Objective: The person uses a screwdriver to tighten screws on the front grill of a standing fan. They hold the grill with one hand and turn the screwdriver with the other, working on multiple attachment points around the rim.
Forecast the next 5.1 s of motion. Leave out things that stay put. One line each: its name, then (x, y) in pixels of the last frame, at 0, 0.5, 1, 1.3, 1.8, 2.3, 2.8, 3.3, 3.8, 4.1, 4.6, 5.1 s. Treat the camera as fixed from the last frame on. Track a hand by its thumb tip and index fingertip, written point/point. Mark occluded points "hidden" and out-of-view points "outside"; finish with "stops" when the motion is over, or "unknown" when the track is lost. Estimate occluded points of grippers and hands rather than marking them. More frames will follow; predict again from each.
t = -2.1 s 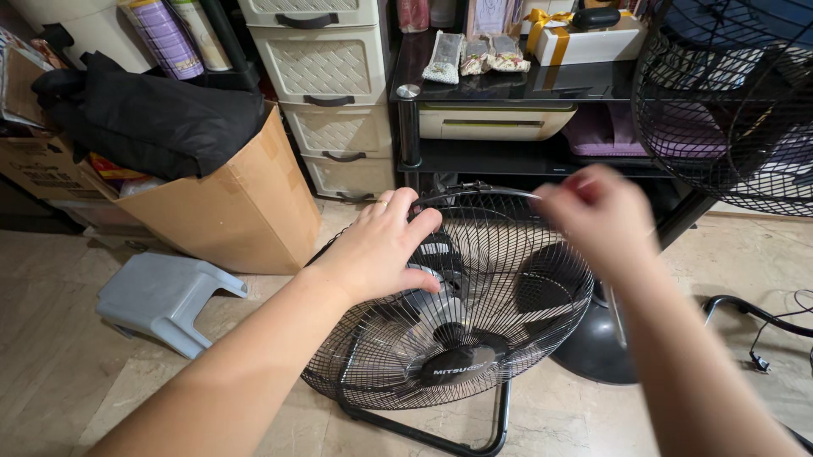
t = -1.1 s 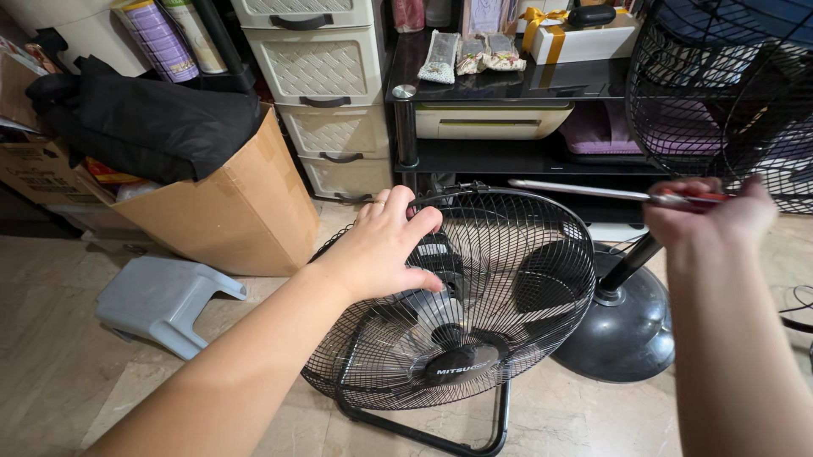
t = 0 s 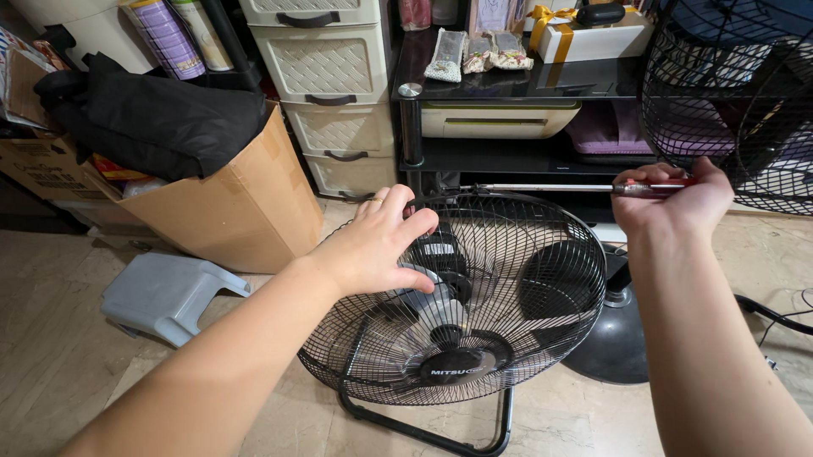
right hand: (700, 163)/(683, 175) (714, 154)/(693, 169) (719, 152)/(689, 154) (715, 168)/(676, 156) (696, 172)/(668, 163) (704, 166)/(670, 154) (677, 177)/(657, 158) (688, 159)/(677, 157) (695, 169)/(670, 161) (696, 175)/(669, 155) (688, 178)/(666, 157) (676, 177)/(674, 177)

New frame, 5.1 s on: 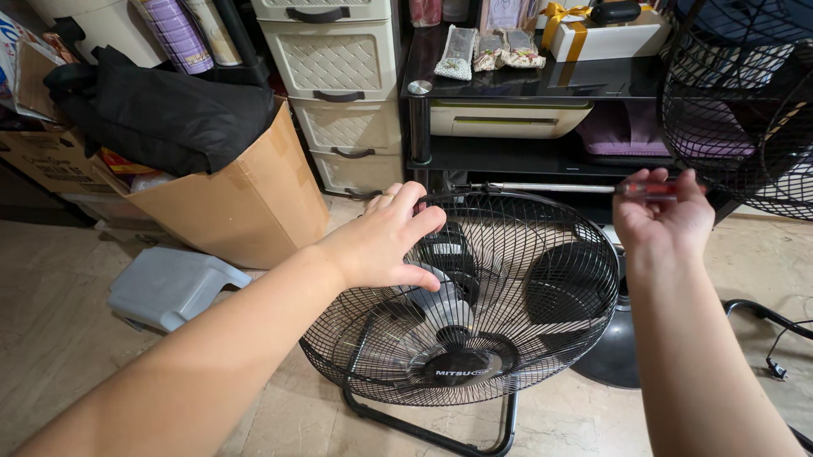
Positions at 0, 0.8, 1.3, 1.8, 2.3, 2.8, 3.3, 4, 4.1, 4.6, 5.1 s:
red-handled screwdriver: (597, 189) (662, 306) (638, 301) (614, 283) (614, 285) (725, 162) (583, 171) (568, 175) stops
black Mitsu floor fan with wire grill: (457, 302) (456, 302) (452, 307) (442, 313) (439, 312) (449, 313) (449, 310) stops
left hand: (434, 291)/(441, 225) (430, 291)/(435, 229) (421, 297)/(424, 235) (415, 304)/(413, 242) (417, 304)/(418, 241) (419, 307)/(421, 241) stops
right hand: (694, 181)/(692, 180) (623, 249)/(622, 243) (600, 262)/(600, 263) (578, 249)/(577, 248) (588, 250)/(581, 244) outside (679, 150)/(657, 144) (658, 152)/(636, 145) (659, 153)/(637, 146) (655, 156)/(633, 149) (653, 165)/(631, 158)

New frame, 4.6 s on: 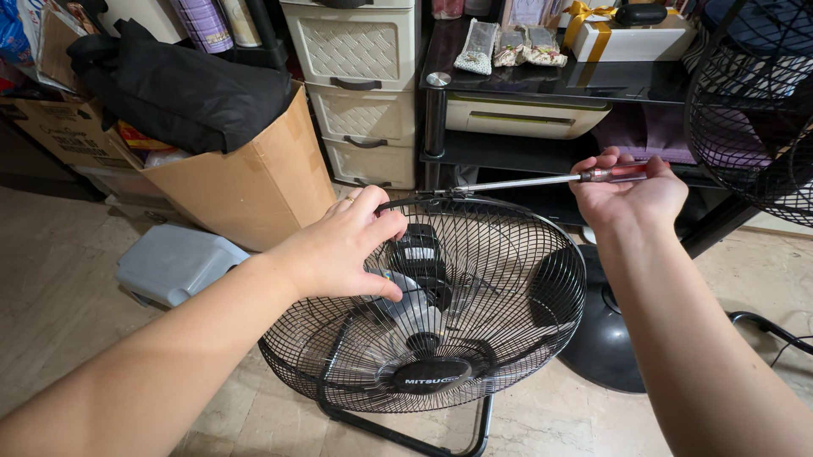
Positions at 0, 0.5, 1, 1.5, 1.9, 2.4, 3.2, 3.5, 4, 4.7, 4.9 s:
red-handled screwdriver: (561, 179) (563, 184) (563, 187) (612, 169) (521, 182) (521, 190) (661, 154) (613, 179) (570, 176) stops
right hand: (655, 165)/(632, 157) (653, 175)/(630, 165) (652, 179)/(630, 169) (728, 129)/(702, 132) (511, 197)/(518, 183) (490, 205)/(502, 201) (796, 87)/(742, 90) (724, 169)/(698, 156) (659, 168)/(647, 160) (654, 163)/(640, 153) (652, 163)/(638, 153)

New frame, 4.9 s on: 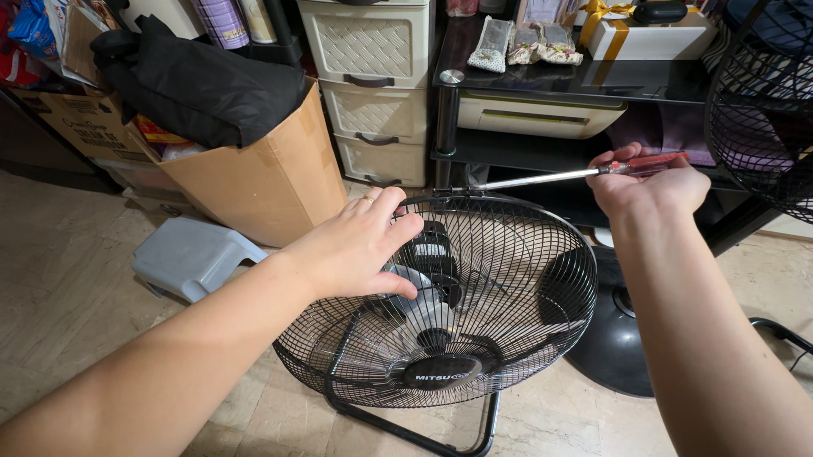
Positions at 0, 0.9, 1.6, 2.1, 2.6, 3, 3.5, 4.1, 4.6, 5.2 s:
right hand: (672, 166)/(657, 155) (676, 161)/(663, 155) (696, 137)/(664, 127) (702, 139)/(669, 126) (701, 142)/(666, 131) (697, 156)/(667, 136) (698, 159)/(669, 145) (698, 147)/(677, 137) (699, 153)/(673, 144) (699, 159)/(671, 148)

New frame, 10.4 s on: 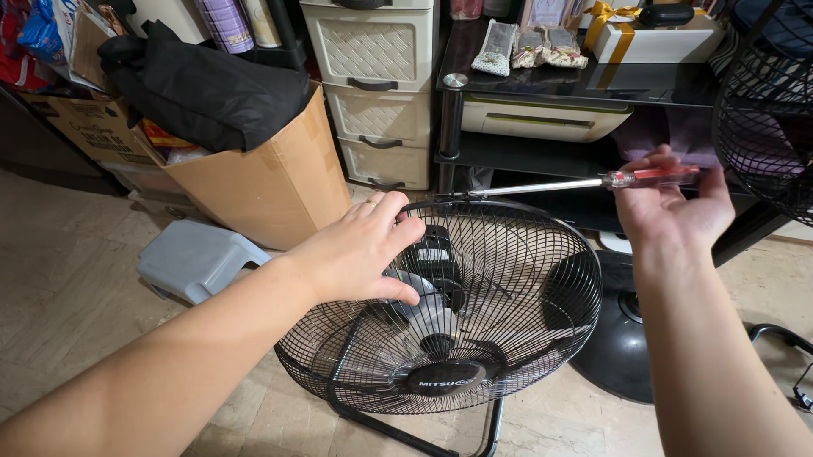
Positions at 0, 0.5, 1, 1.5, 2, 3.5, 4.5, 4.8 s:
right hand: (711, 165)/(680, 151) (712, 160)/(680, 151) (710, 160)/(677, 152) (712, 158)/(680, 148) (708, 165)/(674, 154) (711, 167)/(689, 154) (699, 162)/(670, 155) (701, 174)/(665, 163)

